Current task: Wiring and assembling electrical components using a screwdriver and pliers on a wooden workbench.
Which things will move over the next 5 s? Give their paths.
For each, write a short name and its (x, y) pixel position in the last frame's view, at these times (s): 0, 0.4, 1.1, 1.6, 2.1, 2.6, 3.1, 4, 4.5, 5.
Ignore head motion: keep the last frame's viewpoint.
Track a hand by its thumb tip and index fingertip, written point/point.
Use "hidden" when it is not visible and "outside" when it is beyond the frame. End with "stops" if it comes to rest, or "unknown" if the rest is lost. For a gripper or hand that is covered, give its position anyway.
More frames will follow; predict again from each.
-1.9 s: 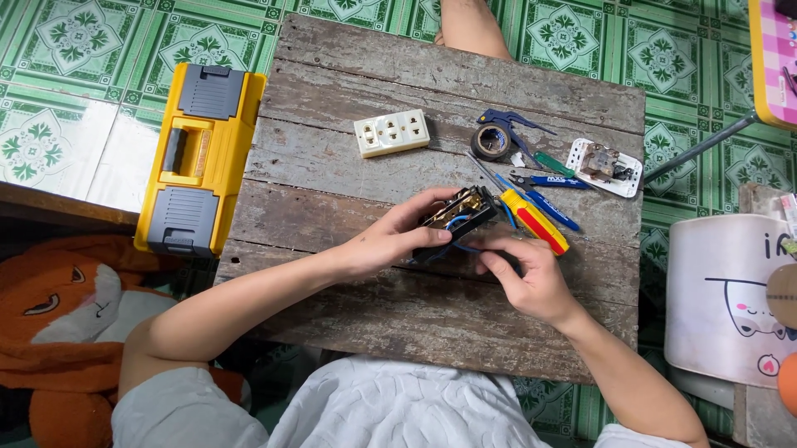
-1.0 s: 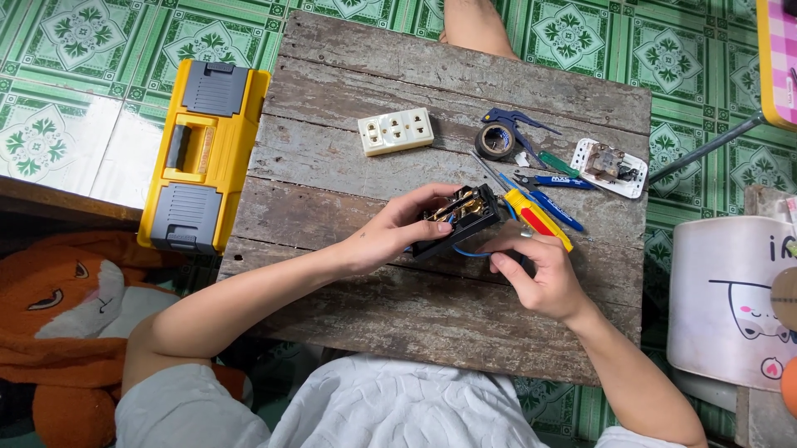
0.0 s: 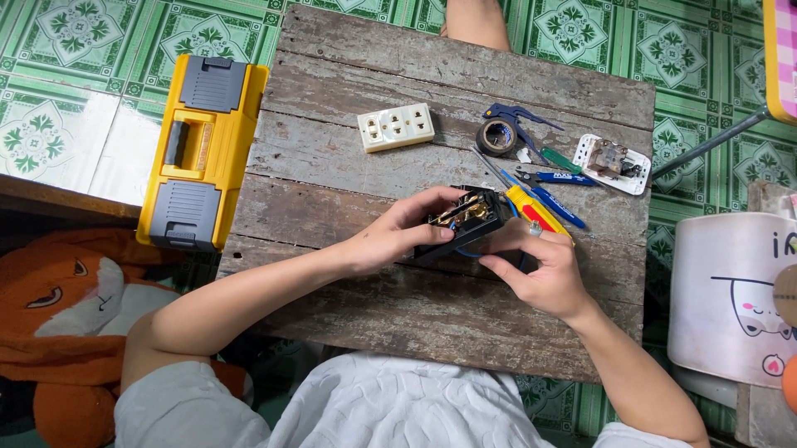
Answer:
black socket block with blue wire: (461, 225) (463, 233) (471, 225) (469, 224) (454, 206) (451, 204) (472, 230) (475, 228) (475, 235) (472, 248)
left hand: (454, 234)/(474, 196) (453, 242)/(476, 209) (458, 254)/(482, 203) (452, 228)/(479, 187) (429, 195)/(466, 198) (432, 192)/(465, 185) (454, 241)/(480, 205) (470, 250)/(482, 195) (468, 258)/(481, 203) (474, 278)/(481, 221)
right hand: (484, 255)/(485, 252) (493, 231)/(501, 229) (485, 234)/(489, 243) (466, 249)/(465, 255) (456, 276)/(452, 265) (463, 272)/(460, 254) (492, 231)/(495, 239) (447, 273)/(447, 287) (467, 259)/(471, 266) (474, 264)/(480, 266)

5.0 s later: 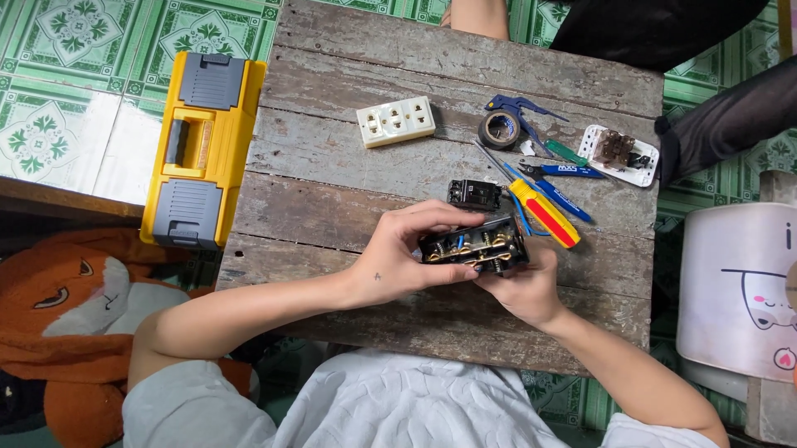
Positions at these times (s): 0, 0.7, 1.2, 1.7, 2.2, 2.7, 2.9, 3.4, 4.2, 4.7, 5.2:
black socket block with blue wire: (473, 245) (471, 254) (471, 232) (473, 232) (474, 228) (474, 225) (472, 223) (466, 218) (422, 178) stops
yellow and red screwdriver: (534, 204) (534, 204) (534, 204) (534, 204) (534, 204) (534, 204) (534, 204) (534, 204) (535, 205) (535, 204) (528, 189)
left hand: (475, 276)/(481, 217) (483, 281)/(495, 223) (472, 252)/(485, 194) (470, 256)/(485, 197) (464, 242)/(481, 193) (464, 237)/(483, 191) (463, 236)/(479, 189) (454, 231)/(476, 189) (413, 177)/(428, 156) (423, 174)/(436, 155) (427, 177)/(438, 156)
right hand: (476, 261)/(482, 263) (460, 266)/(466, 260) (472, 265)/(472, 251) (480, 264)/(484, 250) (466, 271)/(469, 261) (465, 263)/(466, 256) (461, 260)/(462, 257) (469, 251)/(462, 253) (540, 193)/(539, 197) (520, 202)/(520, 188) (509, 192)/(504, 185)

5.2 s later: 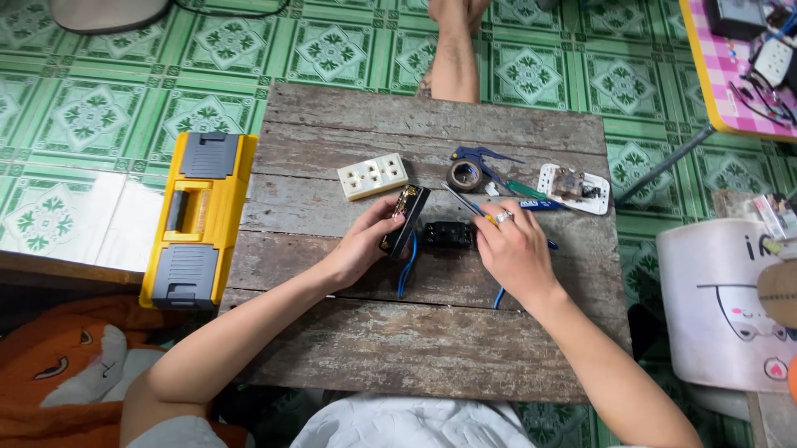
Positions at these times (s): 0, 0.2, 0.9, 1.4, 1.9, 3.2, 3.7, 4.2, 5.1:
yellow and red screwdriver: (493, 221) (500, 232) (520, 246) (525, 227) (535, 235) (539, 243) stops
blue-handled cutting pliers: (536, 207) (536, 207) (532, 215) (506, 225) stops
right hand: (480, 227)/(474, 221) (482, 230)/(480, 226) (503, 235)/(498, 235) (532, 227)/(536, 220) (573, 226)/(578, 222) (624, 238)/(634, 229) (622, 233)/(633, 229) (610, 236)/(618, 239) (605, 240)/(609, 238)

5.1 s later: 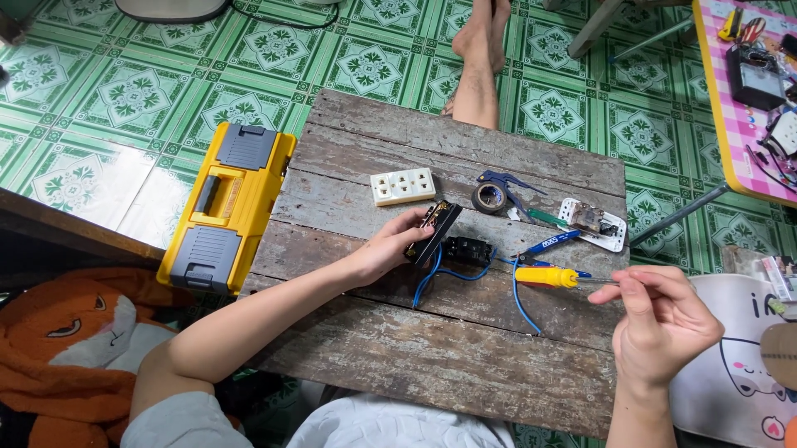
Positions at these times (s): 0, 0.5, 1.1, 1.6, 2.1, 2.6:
yellow and red screwdriver: (560, 277) (559, 273) (546, 266) (535, 258) (504, 290) (498, 290)
left hand: (428, 230)/(438, 219) (428, 232)/(440, 219) (433, 233)/(440, 213) (430, 233)/(436, 195) (424, 239)/(415, 188) (430, 243)/(426, 196)
right hand: (625, 281)/(630, 280) (612, 270)/(620, 260) (550, 260)/(564, 251) (516, 264)/(532, 245) (497, 286)/(496, 278) (489, 289)/(487, 278)

